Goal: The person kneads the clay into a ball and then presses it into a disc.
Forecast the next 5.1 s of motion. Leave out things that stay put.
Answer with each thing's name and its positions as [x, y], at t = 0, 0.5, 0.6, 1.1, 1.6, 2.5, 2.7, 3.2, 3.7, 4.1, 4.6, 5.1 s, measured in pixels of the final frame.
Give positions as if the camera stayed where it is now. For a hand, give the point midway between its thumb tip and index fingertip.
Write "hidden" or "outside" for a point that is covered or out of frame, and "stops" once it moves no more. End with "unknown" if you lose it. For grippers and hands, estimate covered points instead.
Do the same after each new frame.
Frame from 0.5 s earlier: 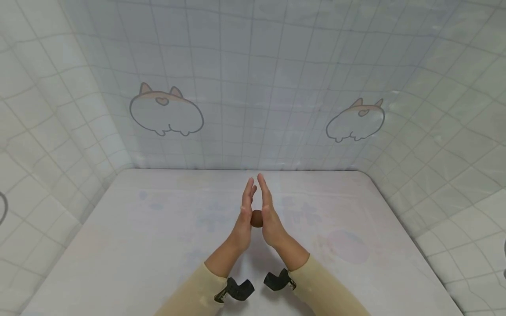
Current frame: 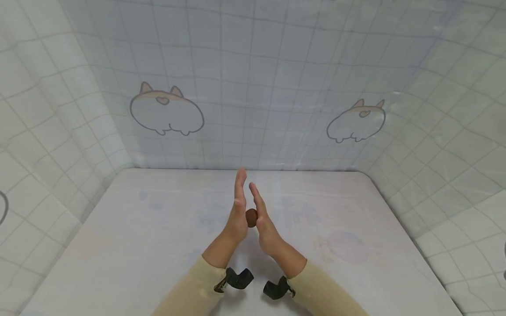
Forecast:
brown lump of clay: [251, 218] [255, 219] [258, 219] [262, 219] [257, 220] [262, 222] [258, 221] [257, 219] [261, 219] [260, 219] [253, 218] [259, 217]
left hand: [231, 184] [241, 189] [244, 192] [247, 198] [242, 190] [242, 195] [239, 191] [241, 182] [248, 192] [245, 196] [236, 185] [243, 188]
right hand: [251, 202] [258, 197] [262, 193] [266, 186] [259, 195] [264, 188] [259, 195] [263, 196] [268, 184] [260, 180] [252, 192] [259, 190]

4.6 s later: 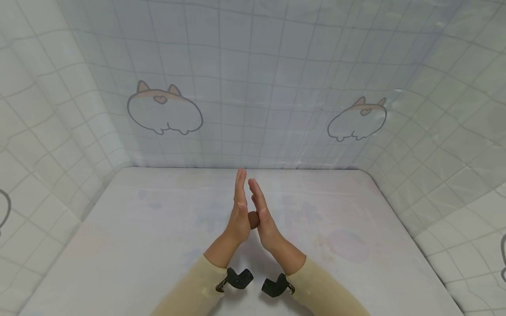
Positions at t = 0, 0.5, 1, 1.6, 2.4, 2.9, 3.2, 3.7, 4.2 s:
brown lump of clay: [253, 220] [259, 219] [261, 222] [255, 221] [261, 224] [259, 226] [257, 226] [268, 219] [288, 211]
left hand: [235, 186] [243, 189] [245, 195] [239, 187] [249, 197] [243, 196] [240, 194] [234, 191] [217, 189]
right hand: [251, 193] [259, 192] [263, 188] [257, 199] [266, 191] [259, 194] [257, 193] [266, 186] [281, 181]

